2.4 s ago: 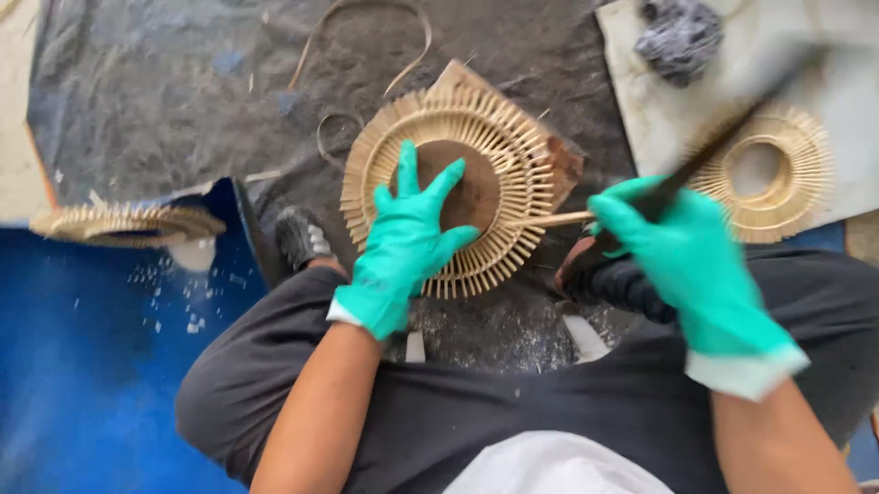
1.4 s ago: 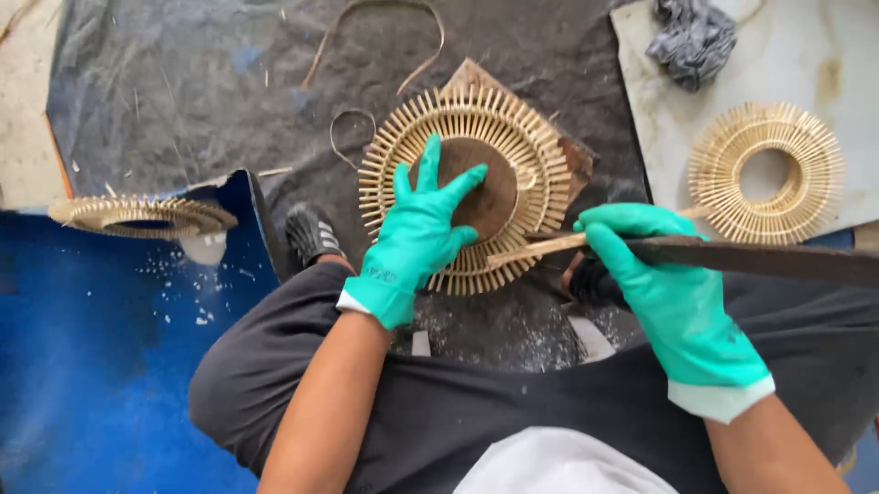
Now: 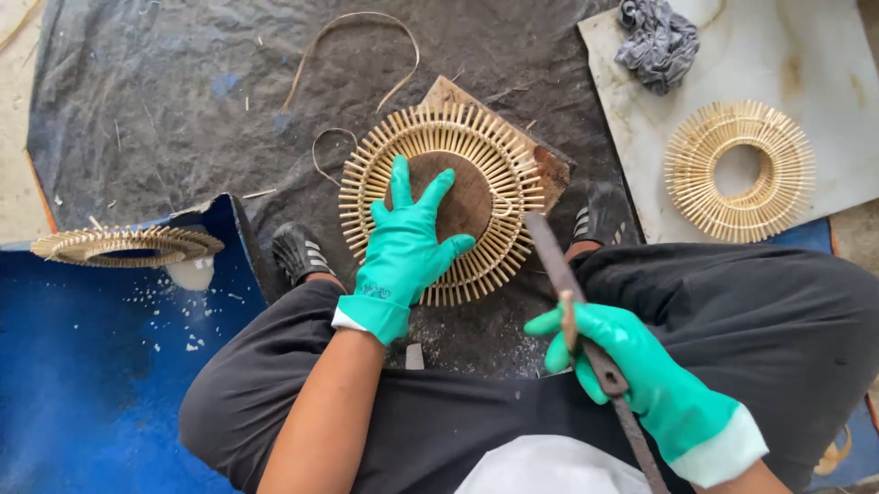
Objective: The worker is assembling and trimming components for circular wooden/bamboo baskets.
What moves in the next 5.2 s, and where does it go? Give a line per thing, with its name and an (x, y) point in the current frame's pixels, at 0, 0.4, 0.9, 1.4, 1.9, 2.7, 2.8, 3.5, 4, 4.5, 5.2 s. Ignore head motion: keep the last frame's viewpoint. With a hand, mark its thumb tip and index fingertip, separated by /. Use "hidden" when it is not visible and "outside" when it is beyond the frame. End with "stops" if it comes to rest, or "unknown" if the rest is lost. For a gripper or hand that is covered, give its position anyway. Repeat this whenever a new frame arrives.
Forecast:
long dark metal blade: (599, 357) (646, 209) (629, 147) (591, 160) (616, 293) (616, 251) (640, 310) (621, 341) (611, 143) (608, 145) (586, 158)
thin bamboo stick: (569, 324) (595, 224) (612, 184) (594, 188) (586, 292) (583, 242) (595, 291) (586, 323) (595, 172) (598, 171) (585, 186)
left hand: (469, 245)/(448, 170) (461, 249)/(453, 175) (464, 248)/(447, 168) (463, 249)/(448, 168) (460, 248)/(445, 171) (466, 243)/(434, 163) (466, 243)/(434, 164) (463, 245)/(435, 163) (462, 238)/(427, 167) (458, 243)/(441, 164) (462, 240)/(440, 165)
right hand: (574, 304)/(541, 325) (612, 217)/(603, 240) (585, 179)/(610, 180) (559, 185)/(583, 176) (589, 262)/(599, 222) (597, 213)/(604, 182) (600, 240)/(586, 221) (592, 269)/(580, 251) (575, 171)/(596, 150) (583, 169)/(596, 156) (563, 183)/(578, 184)

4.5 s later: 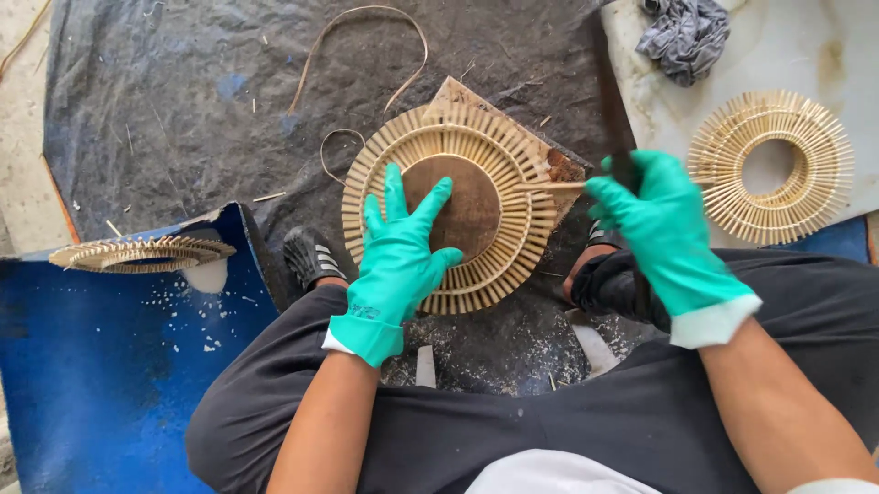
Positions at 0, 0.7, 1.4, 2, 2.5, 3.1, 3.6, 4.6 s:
long dark metal blade: (622, 158) (598, 171) (769, 225) (695, 315) (714, 308) (713, 284) (716, 290) (632, 144)
thin bamboo stick: (611, 185) (597, 200) (638, 233) (565, 288) (585, 275) (594, 247) (590, 265) (609, 189)
left hand: (463, 262)/(445, 182) (468, 259)/(444, 181) (472, 264)/(454, 192) (471, 265)/(461, 189) (452, 264)/(467, 199) (465, 260)/(458, 187) (470, 266)/(454, 192) (462, 268)/(449, 196)
right hand: (595, 184)/(609, 169) (573, 198)/(590, 198) (646, 229)/(643, 206) (574, 288)/(562, 263) (588, 275)/(580, 251) (593, 259)/(589, 235) (594, 261)/(589, 241) (578, 190)/(601, 190)

